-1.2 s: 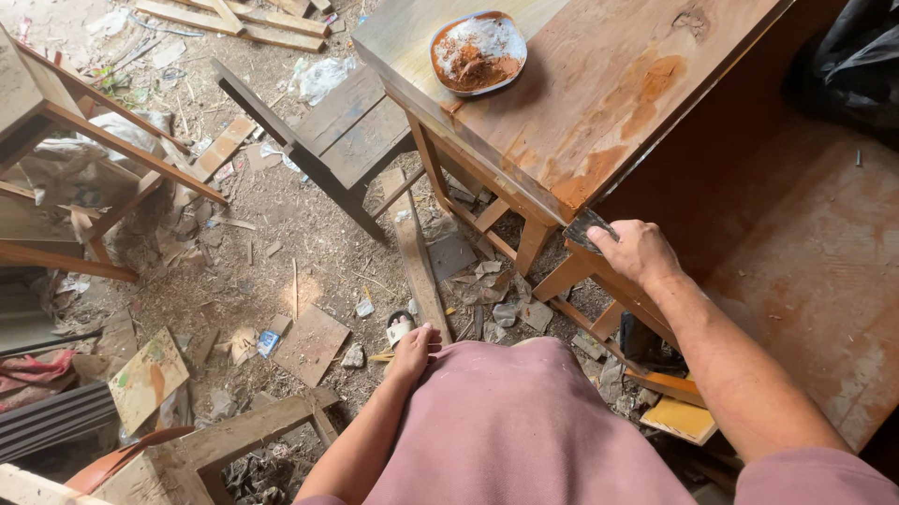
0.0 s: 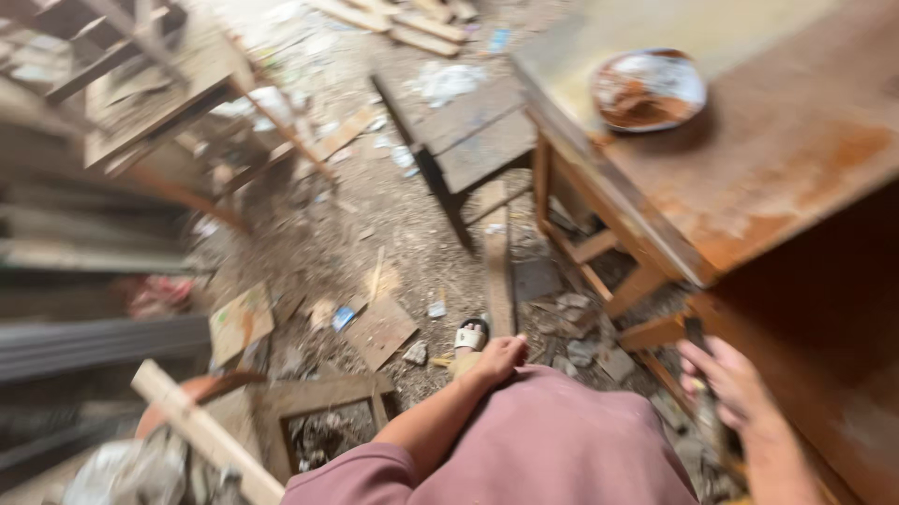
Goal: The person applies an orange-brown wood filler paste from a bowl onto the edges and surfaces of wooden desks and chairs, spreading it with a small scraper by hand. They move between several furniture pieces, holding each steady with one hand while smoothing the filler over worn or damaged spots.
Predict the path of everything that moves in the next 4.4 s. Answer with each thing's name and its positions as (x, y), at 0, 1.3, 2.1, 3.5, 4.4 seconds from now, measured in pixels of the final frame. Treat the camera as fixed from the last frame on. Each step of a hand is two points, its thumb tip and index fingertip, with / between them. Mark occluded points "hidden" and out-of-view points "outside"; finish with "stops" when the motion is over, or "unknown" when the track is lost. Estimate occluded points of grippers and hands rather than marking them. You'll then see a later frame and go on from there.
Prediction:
small scraper with worn handle: (705, 386) (629, 281) (602, 308) (812, 345) (847, 326)
left hand: (531, 327)/(534, 350) (466, 250)/(464, 266) (481, 256)/(480, 273) (515, 324)/(521, 339) (525, 324)/(533, 340)
right hand: (685, 343)/(689, 351) (690, 282)/(682, 280) (649, 279)/(627, 287) (741, 307)/(746, 309) (763, 295)/(763, 294)

